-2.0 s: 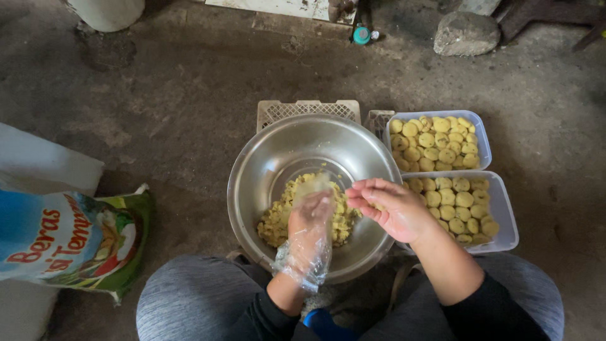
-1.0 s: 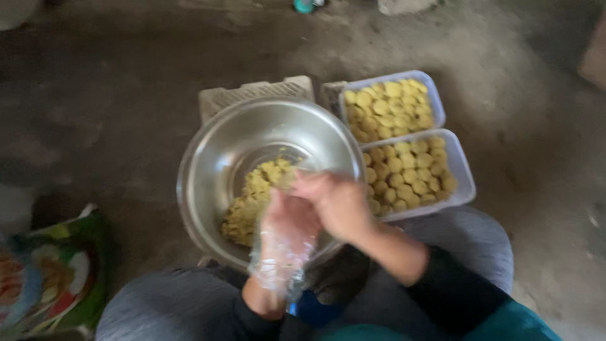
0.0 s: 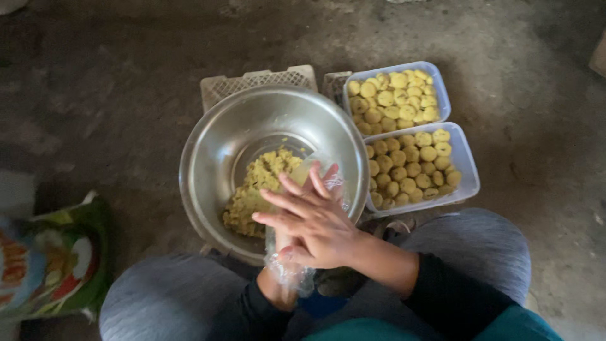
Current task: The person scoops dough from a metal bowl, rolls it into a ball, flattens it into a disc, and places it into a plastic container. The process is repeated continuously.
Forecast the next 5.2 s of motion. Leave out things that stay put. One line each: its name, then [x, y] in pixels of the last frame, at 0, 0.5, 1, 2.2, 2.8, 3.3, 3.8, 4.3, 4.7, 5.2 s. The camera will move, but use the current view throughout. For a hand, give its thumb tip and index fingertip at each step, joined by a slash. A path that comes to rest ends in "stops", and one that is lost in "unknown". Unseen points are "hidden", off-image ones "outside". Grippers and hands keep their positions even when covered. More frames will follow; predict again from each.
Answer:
yellow dough piece: hidden [308, 217] [389, 162] hidden hidden hidden hidden hidden hidden hidden
yellow dough piece: hidden hidden hidden [330, 180] [315, 199] [334, 178] [354, 180] [356, 167] hidden hidden
left hand: [271, 236]/[285, 186] [265, 180]/[302, 150] [257, 175]/[279, 153] [295, 188]/[295, 168] [305, 189]/[313, 185] [302, 186]/[309, 183] [305, 188]/[310, 176] [301, 188]/[310, 172] [276, 214]/[294, 176] [296, 207]/[315, 183]
right hand: [279, 262]/[263, 222] [315, 218]/[308, 197] [384, 161]/[386, 152] [324, 194]/[323, 182] [312, 209]/[304, 176] [338, 175]/[325, 166] [352, 155]/[346, 171] [364, 141]/[345, 157] [288, 247]/[274, 214] [278, 238]/[262, 192]

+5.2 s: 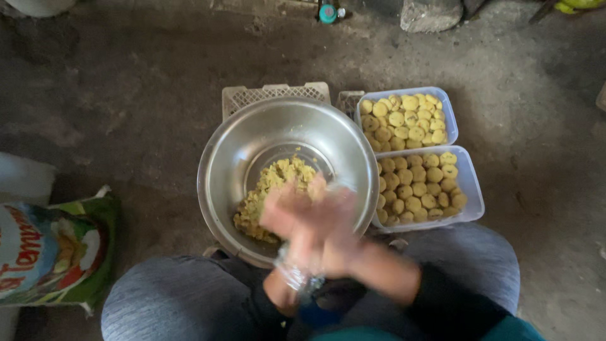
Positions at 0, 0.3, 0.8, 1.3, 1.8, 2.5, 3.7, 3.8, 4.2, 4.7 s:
yellow dough piece: hidden hidden [311, 226] [317, 214] [399, 184] hidden hidden hidden hidden hidden
yellow dough piece: hidden hidden hidden hidden hidden [329, 182] [323, 190] [322, 192] [359, 181] [361, 178]
left hand: [301, 211]/[321, 189] [298, 202]/[318, 174] [276, 184]/[314, 157] [291, 178]/[312, 165] [272, 173]/[294, 161] [254, 176]/[278, 161] [311, 189]/[313, 182] [311, 191]/[314, 183] [303, 193]/[308, 181] [316, 205]/[321, 194]
right hand: [282, 238]/[270, 192] [296, 238]/[282, 200] [319, 223]/[311, 193] [321, 216]/[315, 196] [392, 188]/[397, 178] [326, 191]/[330, 170] [320, 202]/[316, 183] [328, 196]/[322, 179] [366, 155]/[348, 170] [370, 161]/[354, 168]

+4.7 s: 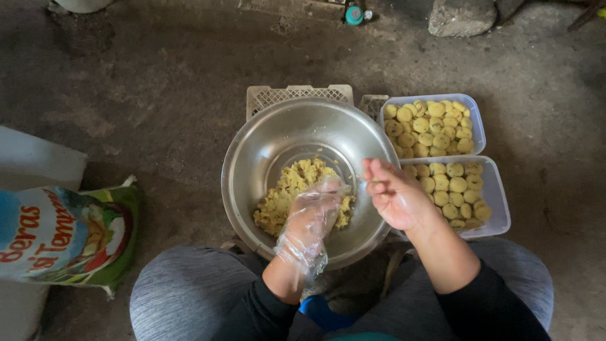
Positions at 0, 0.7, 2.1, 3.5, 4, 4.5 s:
yellow dough piece: [377, 178] [379, 173] hidden [315, 217] [393, 170] hidden
left hand: [331, 203]/[336, 192] [307, 188]/[319, 173] [314, 196]/[334, 182] [282, 175]/[317, 151] [282, 170]/[302, 155] [278, 166]/[299, 151]
right hand: [387, 161]/[371, 168] [392, 155]/[375, 157] [307, 212]/[309, 168] [321, 224]/[316, 197] [387, 181]/[386, 169] [423, 177]/[428, 170]

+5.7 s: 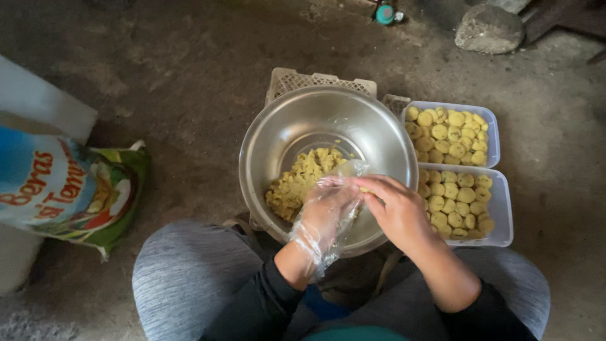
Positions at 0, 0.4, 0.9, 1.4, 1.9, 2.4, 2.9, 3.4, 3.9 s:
yellow dough piece: [365, 189] [404, 181] [400, 184] [389, 176] [390, 205] [374, 207] [357, 208] [339, 209] [378, 183]
left hand: [353, 188]/[352, 184] [337, 181]/[349, 178] [347, 180]/[350, 167] [338, 175]/[352, 168] [341, 178]/[361, 178] [328, 196]/[340, 162] [319, 230]/[308, 189] [311, 164]/[352, 149] [307, 162]/[331, 155]
right hand: [363, 195]/[358, 178] [408, 163]/[390, 165] [436, 152]/[403, 174] [419, 150]/[388, 160] [389, 178]/[365, 191] [325, 198]/[330, 155] [320, 234]/[309, 197] [351, 204]/[348, 183] [382, 192]/[380, 181]

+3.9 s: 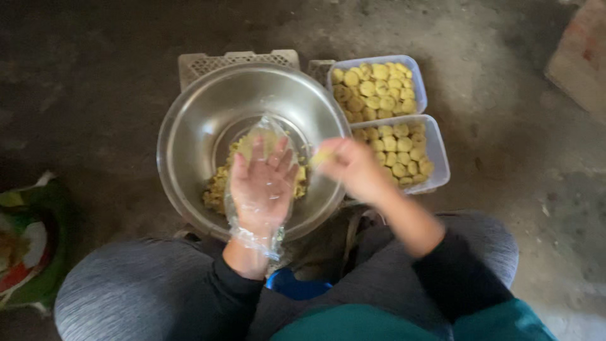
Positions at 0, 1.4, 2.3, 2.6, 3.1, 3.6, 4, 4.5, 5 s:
yellow dough piece: hidden [304, 174] [303, 171] [305, 159] [337, 164] [311, 163] [307, 171] [316, 164] [325, 156]
left hand: [237, 155]/[262, 141] [257, 156]/[263, 140] [288, 165]/[290, 158] [284, 164]/[284, 161] [294, 178]/[297, 168] [295, 167]/[304, 159] [294, 171]/[293, 162] [292, 163]/[302, 166] [292, 171]/[293, 158]
right hand: [326, 166]/[323, 155] [304, 178]/[300, 167] [294, 179]/[288, 155] [307, 165]/[300, 151] [329, 140]/[327, 148] [320, 138]/[305, 160] [295, 183]/[284, 162] [318, 156]/[314, 148] [363, 111]/[351, 152]

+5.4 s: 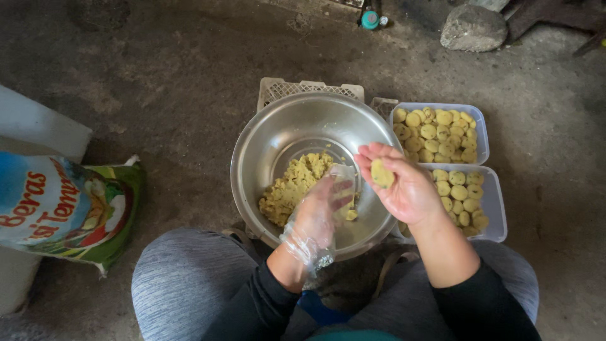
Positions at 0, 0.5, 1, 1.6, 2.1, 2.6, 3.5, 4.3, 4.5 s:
yellow dough piece: [382, 173] hidden hidden hidden [340, 211] [360, 189] hidden hidden hidden
left hand: [329, 179]/[340, 177] [299, 199]/[333, 167] [319, 187]/[337, 156] [325, 205]/[334, 175] [309, 168]/[348, 153] [297, 162]/[326, 150] [283, 158]/[312, 140] [347, 186]/[350, 176] [346, 185]/[352, 178]
right hand: [396, 153]/[381, 159] [323, 218]/[317, 185] [322, 199]/[308, 167] [316, 220]/[306, 185] [350, 200]/[343, 177] [372, 195]/[369, 179] [356, 197]/[359, 168] [363, 183]/[355, 177] [359, 193]/[356, 177]

